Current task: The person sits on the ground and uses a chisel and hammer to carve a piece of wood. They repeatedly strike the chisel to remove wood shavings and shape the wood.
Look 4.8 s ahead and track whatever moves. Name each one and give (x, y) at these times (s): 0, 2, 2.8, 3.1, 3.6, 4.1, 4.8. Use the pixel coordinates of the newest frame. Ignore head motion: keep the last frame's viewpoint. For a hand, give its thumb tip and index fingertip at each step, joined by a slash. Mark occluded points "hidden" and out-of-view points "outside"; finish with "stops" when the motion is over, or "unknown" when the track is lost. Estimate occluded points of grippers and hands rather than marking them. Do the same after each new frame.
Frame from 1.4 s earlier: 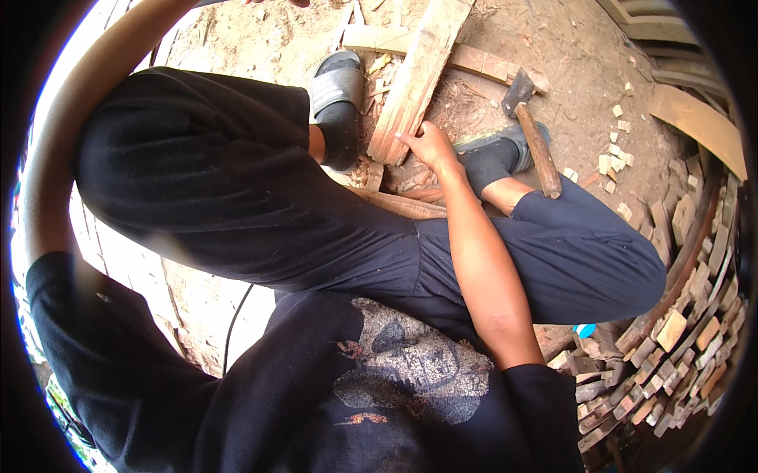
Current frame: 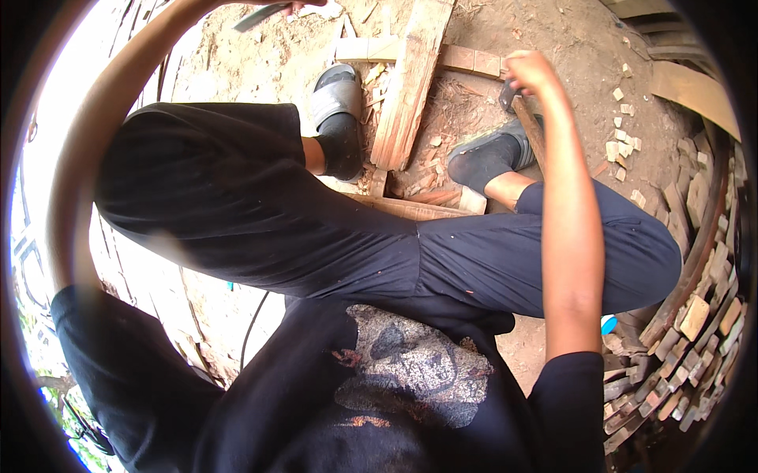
hammer with wooden handle: (525, 118) (549, 92) (548, 86) (546, 84) (551, 63) (534, 73) (565, 86)
chisel with frayed handle: (261, 15) (446, 81) (447, 79) (448, 77) (440, 74) (446, 82) (458, 83)
left hand: outside (464, 85)/(450, 68) (467, 80)/(455, 73) (466, 80)/(451, 74) (454, 73)/(440, 67) (465, 87)/(447, 78) (472, 91)/(459, 80)
right hand: (505, 69)/(504, 69) (539, 54)/(531, 70) (513, 45)/(515, 54) (510, 49)/(513, 62) (517, 29)/(516, 39) (500, 40)/(503, 53) (535, 47)/(530, 56)

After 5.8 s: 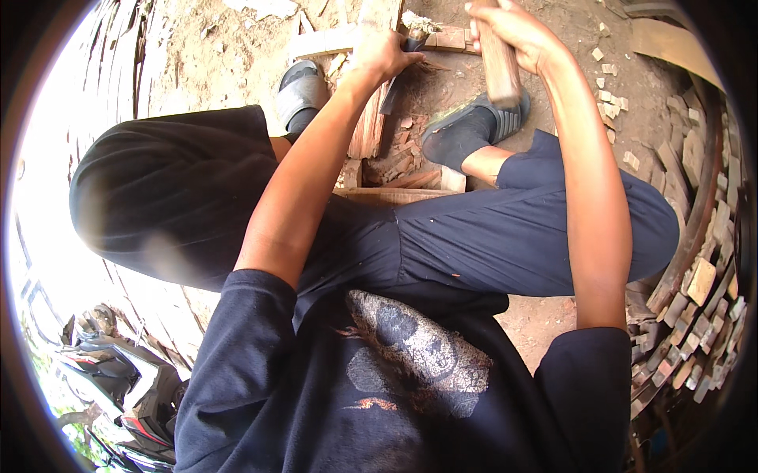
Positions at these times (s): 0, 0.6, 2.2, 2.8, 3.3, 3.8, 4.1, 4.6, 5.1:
hammer with wooden handle: (495, 45) (487, 50) (521, 46) (521, 52) (490, 73) (496, 73) (503, 58) (497, 59) (488, 57)
chisel with frayed handle: (405, 57) (398, 60) (405, 68) (406, 79) (408, 76) (403, 70) stops
left hand: (420, 57)/(398, 52) (416, 59)/(394, 52) (419, 72)/(406, 63) (423, 83)/(401, 73) (422, 78)/(406, 69) (417, 75)/(393, 67) (421, 74)/(397, 66) (419, 75)/(395, 69) (416, 78)/(396, 70)
right hand: (468, 13)/(470, 15) (458, 38)/(455, 32) (480, 22)/(473, 16) (480, 28)/(472, 23) (470, 48)/(465, 40) (468, 56)/(462, 42) (476, 26)/(477, 10) (471, 29)/(466, 14) (467, 34)/(466, 19)

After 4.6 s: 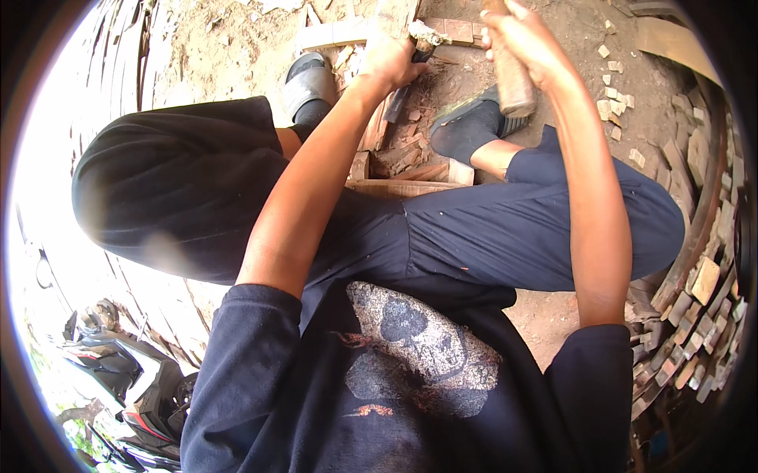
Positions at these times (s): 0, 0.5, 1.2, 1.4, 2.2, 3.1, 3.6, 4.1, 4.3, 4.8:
hammer with wooden handle: (507, 52) (498, 50) (482, 64) (501, 51) (480, 78) (504, 73) (497, 81) (496, 81) (493, 79) (506, 77)
chisel with frayed handle: (412, 66) (411, 64) (405, 76) (405, 76) (402, 87) hidden hidden outside (386, 4) (398, 22)
left hand: (427, 68)/(403, 62) (424, 70)/(404, 63) (419, 79)/(401, 63) (418, 80)/(397, 67) (414, 93)/(397, 81) (426, 5)/outside (422, 17)/outside (400, 14)/outside (409, 10)/outside (420, 31)/(407, 27)
right hand: (481, 21)/(475, 7) (477, 27)/(475, 12) (458, 47)/(451, 34) (477, 26)/(473, 14) (455, 67)/(450, 56) (483, 54)/(482, 57) (481, 58)/(479, 63) (482, 58)/(478, 64) (481, 59)/(478, 65) (488, 59)/(484, 61)

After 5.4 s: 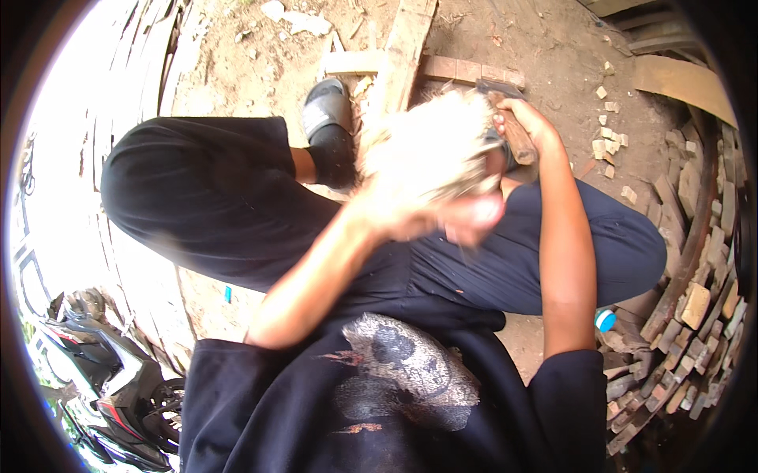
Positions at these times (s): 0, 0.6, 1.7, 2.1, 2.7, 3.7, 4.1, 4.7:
hammer with wooden handle: (512, 122) (499, 128) (506, 129) (507, 131) (511, 131) (531, 117) (479, 106) (503, 108)
chisel with frayed handle: (436, 160) (252, 364) (425, 69) (401, 94) (418, 110) (412, 100) stops
left hand: (490, 224)/(501, 198) outside/(457, 458) (458, 74)/(447, 76) (429, 92)/(416, 89) (438, 117)/(417, 104) (433, 103)/(408, 93) stops
right hand: (497, 104)/(495, 106) (486, 116)/(488, 109) (489, 114)/(490, 116) (494, 115)/(495, 116) (494, 115)/(495, 116) (511, 92)/(511, 99) (456, 80)/(453, 76) (479, 73)/(473, 73)

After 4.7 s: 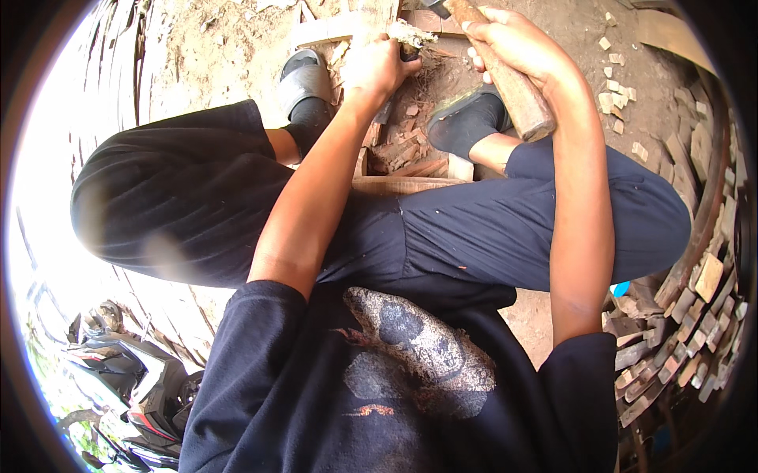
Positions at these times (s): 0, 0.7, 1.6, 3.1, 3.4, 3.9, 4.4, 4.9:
hammer with wooden handle: (497, 61) (512, 68) (532, 91) (505, 74) (483, 78) (485, 68) (487, 59) (493, 58)
chisel with frayed handle: (400, 61) (415, 69) (405, 64) (399, 70) stops
left hand: (418, 64)/(391, 55) (432, 81)/(403, 70) (428, 69)/(394, 63) (420, 72)/(395, 66) (417, 73)/(394, 66) (411, 69)/(390, 63) (413, 68)/(389, 67) (414, 71)/(390, 71)
right hand: (464, 23)/(458, 25) (475, 16)/(466, 19) (501, 42)/(489, 43) (466, 32)/(459, 28) (454, 51)/(450, 51) (449, 37)/(443, 31) (455, 30)/(450, 20) (468, 27)/(461, 7)

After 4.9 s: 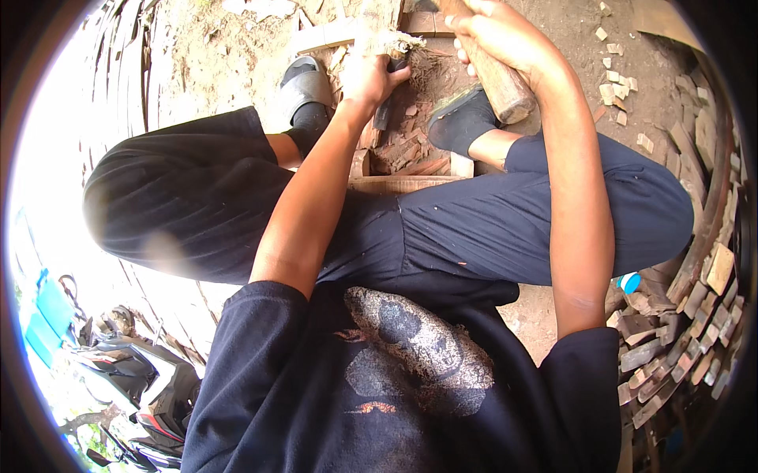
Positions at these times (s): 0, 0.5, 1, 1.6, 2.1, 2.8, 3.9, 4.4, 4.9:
hammer with wooden handle: (482, 52) (468, 57) (473, 58) (483, 38) (480, 43) (471, 67) (459, 76) (487, 53) (465, 53)
chisel with frayed handle: (392, 72) (389, 74) (390, 74) (393, 75) (391, 77) (392, 78) (390, 94) (388, 68) (379, 62)
left hand: (411, 72)/(388, 73) (407, 74)/(386, 73) (415, 73)/(388, 59) (409, 73)/(387, 62) (407, 77)/(387, 71) (410, 78)/(390, 74) (403, 93)/(387, 87) (402, 69)/(378, 69) (396, 67)/(369, 63)
right hand: (453, 22)/(448, 5) (436, 27)/(430, 12) (446, 39)/(446, 28) (450, 11)/(440, 5) (437, 12)/(428, 3) (446, 49)/(444, 27) (437, 63)/(435, 40) (463, 30)/(458, 14) (440, 32)/(433, 8)

